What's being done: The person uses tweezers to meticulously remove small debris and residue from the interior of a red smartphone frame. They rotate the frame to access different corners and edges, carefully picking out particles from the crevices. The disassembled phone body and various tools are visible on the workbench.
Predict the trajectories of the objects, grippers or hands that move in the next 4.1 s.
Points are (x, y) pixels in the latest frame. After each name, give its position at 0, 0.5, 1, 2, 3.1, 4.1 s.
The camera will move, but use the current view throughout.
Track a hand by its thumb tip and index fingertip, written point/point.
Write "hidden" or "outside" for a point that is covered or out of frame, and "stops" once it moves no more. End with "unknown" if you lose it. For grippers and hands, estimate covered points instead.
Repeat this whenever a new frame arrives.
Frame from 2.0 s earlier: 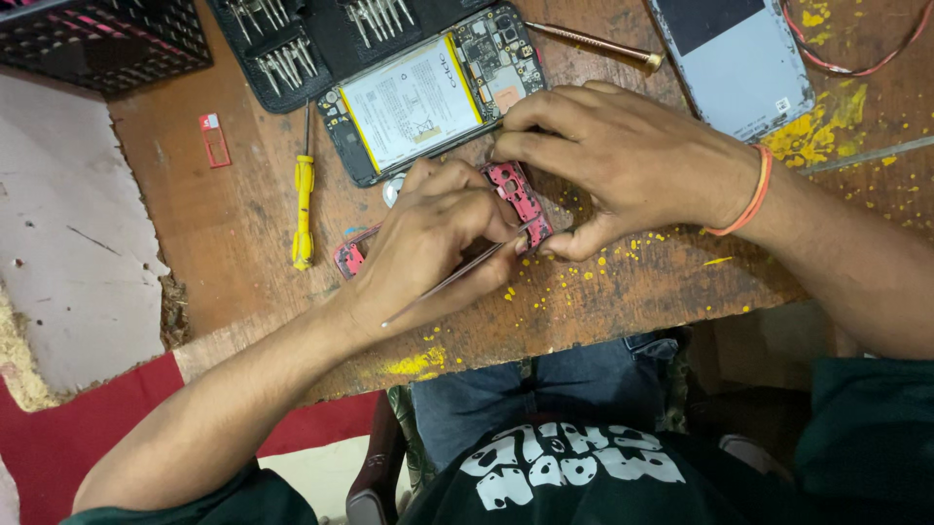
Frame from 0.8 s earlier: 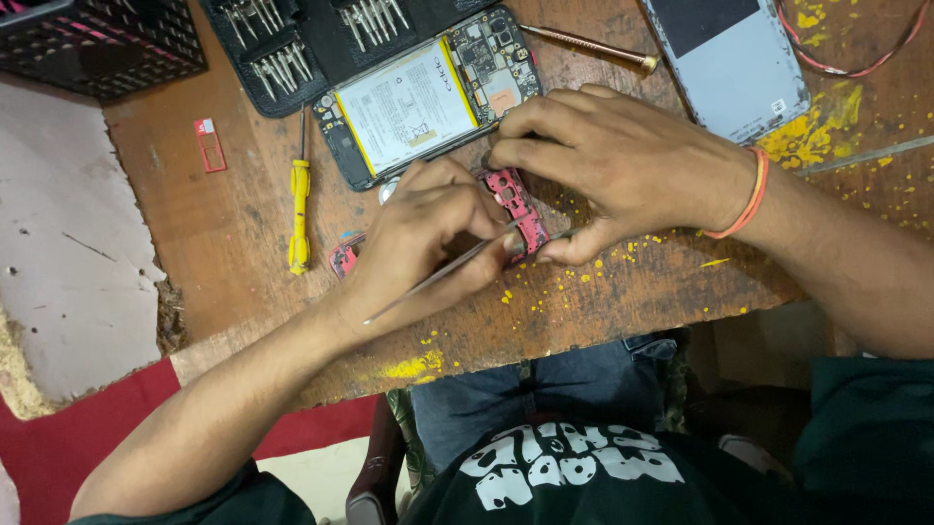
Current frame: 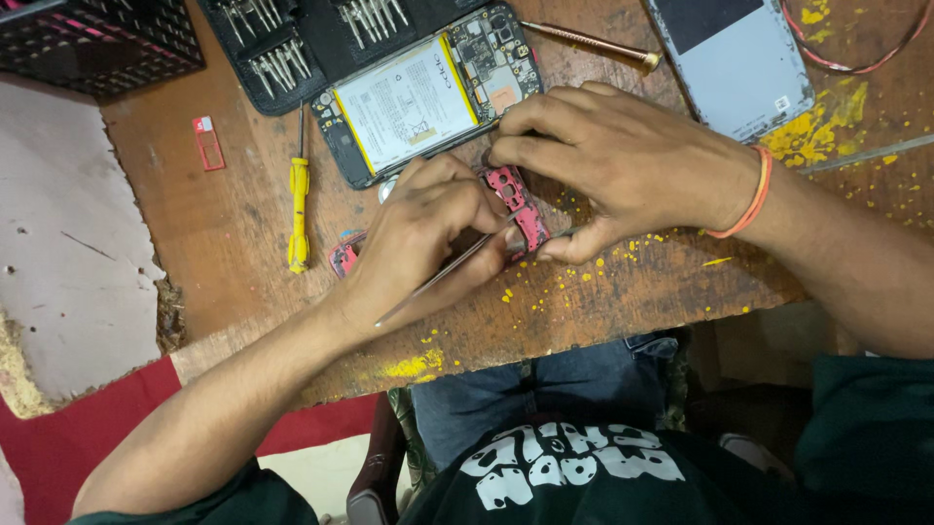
metal tweezers: (448, 268) (448, 277) (429, 255) (426, 267) (434, 270) (430, 255)
red smartphone frame: (439, 241) (441, 242) (437, 245) (420, 268) (430, 250) (433, 247)
left hand: (502, 248)/(488, 242) (500, 254)/(489, 248) (491, 210)/(468, 206) (482, 227)/(460, 218) (484, 223)/(464, 210) (487, 214)/(465, 202)
right hand: (555, 256)/(501, 155) (553, 255)/(504, 156) (552, 219)/(532, 182) (548, 255)/(526, 235) (556, 194)/(559, 167) (545, 216)/(528, 184)

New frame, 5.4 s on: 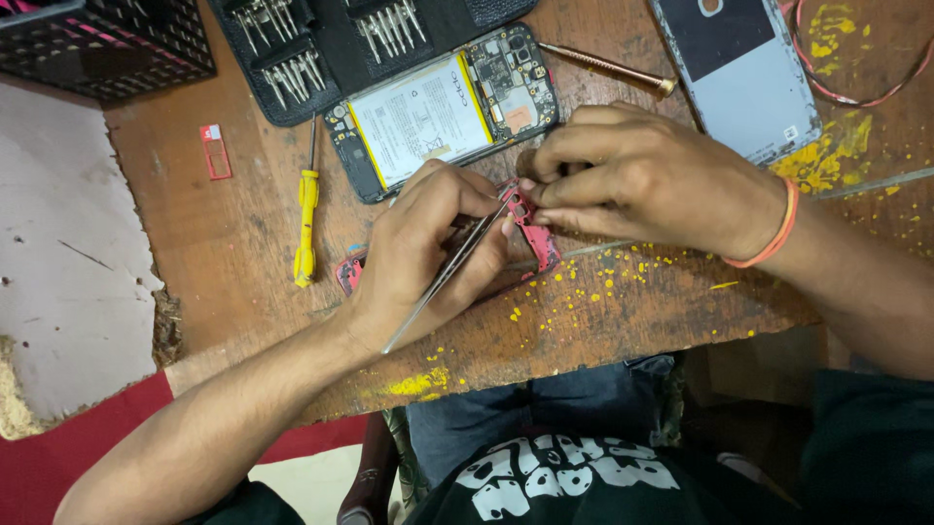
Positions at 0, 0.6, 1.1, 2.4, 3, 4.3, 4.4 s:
metal tweezers: (447, 276) (447, 277) (446, 277) (459, 301) stops
left hand: (506, 230)/(485, 220) (504, 231)/(484, 219) (504, 231)/(484, 219) (517, 276)/(501, 269) (520, 272)/(502, 265) (515, 268)/(505, 257) (513, 268)/(504, 257)
right hand: (557, 230)/(548, 203) (556, 224)/(548, 200) (552, 224)/(547, 199) (573, 264)/(533, 191) (572, 280)/(519, 189) stops

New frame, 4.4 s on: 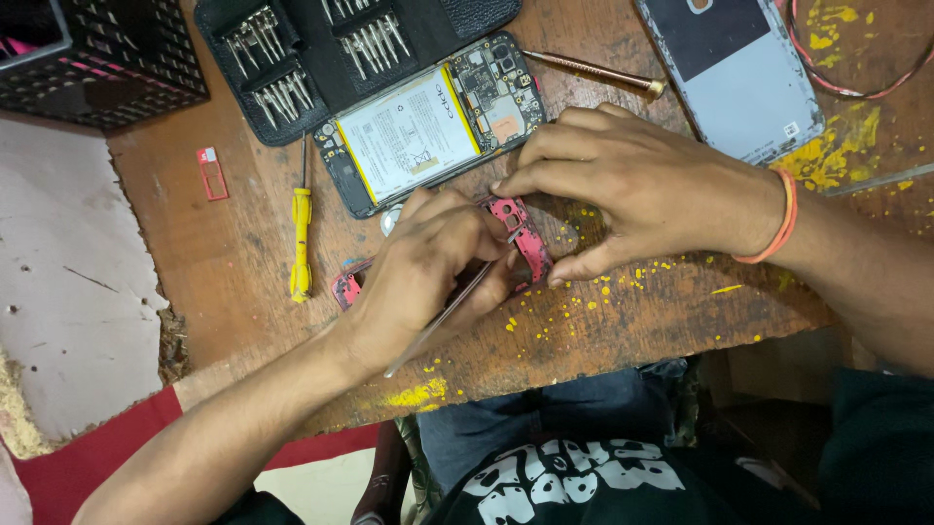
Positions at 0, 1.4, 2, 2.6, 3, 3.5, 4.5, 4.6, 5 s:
metal tweezers: (448, 311) (445, 296) (438, 292) (446, 297) (439, 299) (443, 304) stops
left hand: (502, 275)/(490, 265) (515, 265)/(485, 256) (515, 256)/(479, 260) (517, 260)/(494, 253) (517, 268)/(489, 265) stops

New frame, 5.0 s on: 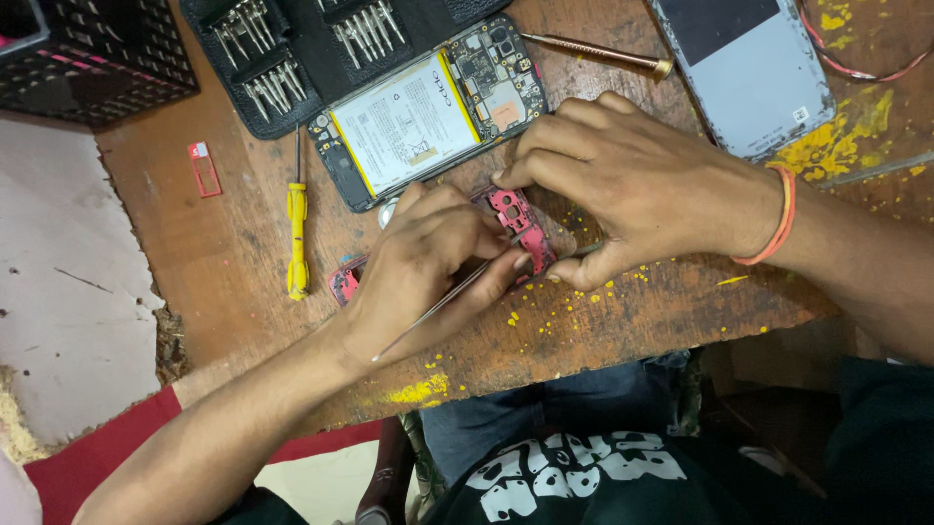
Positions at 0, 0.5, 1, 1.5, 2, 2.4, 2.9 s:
metal tweezers: (445, 302) (446, 302) (449, 303) (449, 296) (446, 300) (443, 299) (416, 271)
left hand: (521, 270)/(494, 264) (515, 269)/(492, 262) (516, 264)/(495, 255) (517, 260)/(493, 251) (513, 264)/(490, 258) (514, 265)/(491, 255) (486, 226)/(463, 225)

